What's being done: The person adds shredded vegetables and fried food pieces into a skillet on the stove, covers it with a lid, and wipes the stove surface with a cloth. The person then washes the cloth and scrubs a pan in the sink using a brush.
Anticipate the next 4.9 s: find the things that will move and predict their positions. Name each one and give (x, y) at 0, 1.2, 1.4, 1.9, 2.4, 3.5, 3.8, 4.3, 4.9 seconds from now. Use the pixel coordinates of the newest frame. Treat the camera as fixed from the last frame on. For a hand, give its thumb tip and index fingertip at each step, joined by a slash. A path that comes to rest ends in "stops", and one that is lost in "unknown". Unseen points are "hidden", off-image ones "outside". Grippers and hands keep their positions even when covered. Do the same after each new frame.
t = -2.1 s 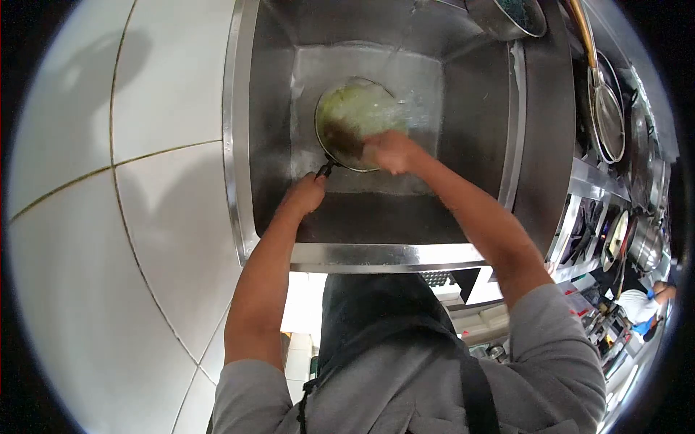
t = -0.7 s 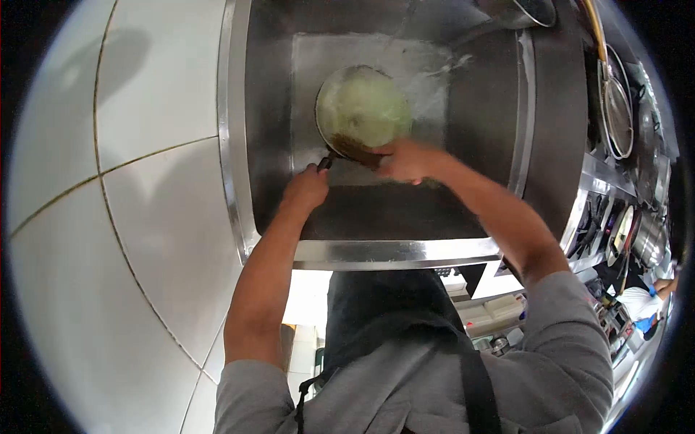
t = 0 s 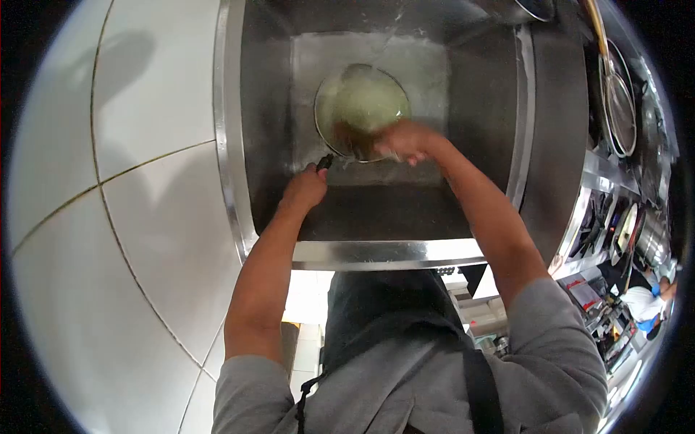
brown bamboo scrubbing brush: (364, 142) (359, 144) (411, 96) (412, 102) (351, 101) (401, 139) (384, 97) (364, 142) (402, 140)
right hand: (373, 145)/(375, 137) (388, 157)/(378, 137) (436, 131)/(425, 116) (423, 111)/(426, 104) (362, 139)/(370, 117) (410, 144)/(416, 139) (403, 120)/(406, 109) (386, 142)/(389, 136) (423, 148)/(417, 133)

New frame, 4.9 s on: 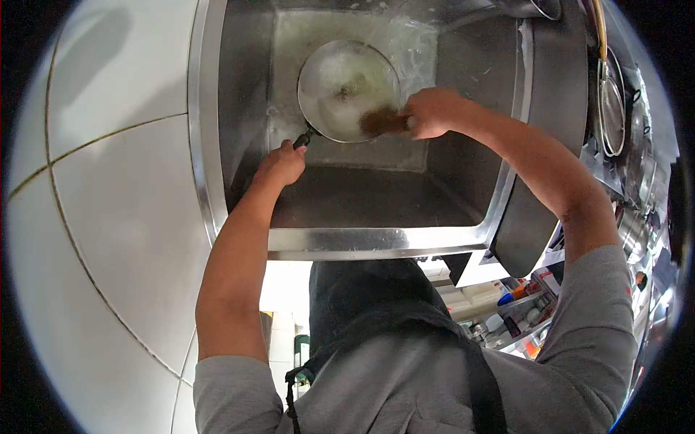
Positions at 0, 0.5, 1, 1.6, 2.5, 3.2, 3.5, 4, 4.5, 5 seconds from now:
metal pan with black handle: (349, 92) (348, 91) (349, 91) (349, 92) (345, 91) (347, 89) (351, 90) (403, 44) (401, 33) (375, 64)
brown bamboo scrubbing brush: (391, 122) (400, 90) (344, 70) (394, 88) (364, 136) (352, 130) (374, 133) (428, 153) (439, 173) (439, 173)
left hand: (301, 147)/(287, 150) (301, 147)/(288, 149) (302, 148)/(288, 150) (300, 147)/(288, 148) (296, 144)/(283, 145) (300, 148)/(288, 148) (306, 152)/(293, 151) outside (404, 19)/(414, 17) (375, 143)/(363, 166)
right hand: (414, 131)/(406, 115) (412, 107)/(410, 88) (334, 100)/(339, 95) (397, 119)/(395, 93) (383, 138)/(384, 128) (377, 139)/(380, 125) (396, 140)/(393, 137) (435, 178)/(438, 169) (473, 90)/(473, 93) outside

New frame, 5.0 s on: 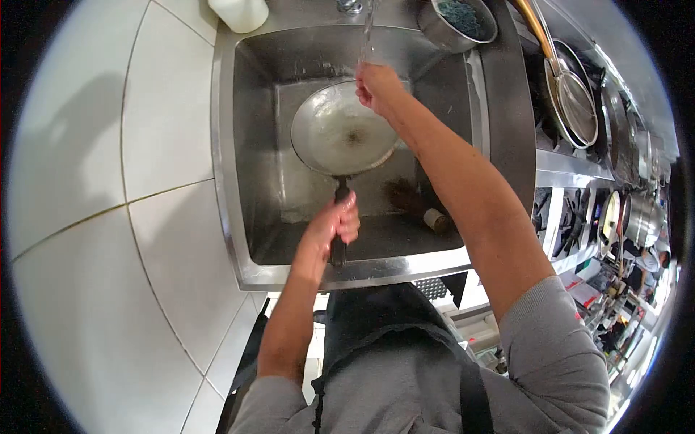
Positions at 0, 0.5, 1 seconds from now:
left hand: (353, 191)/(346, 210) (348, 228)/(338, 223) (349, 229)/(342, 222)
right hand: (360, 64)/(353, 70) (359, 139)/(362, 137) (359, 99)/(354, 105)

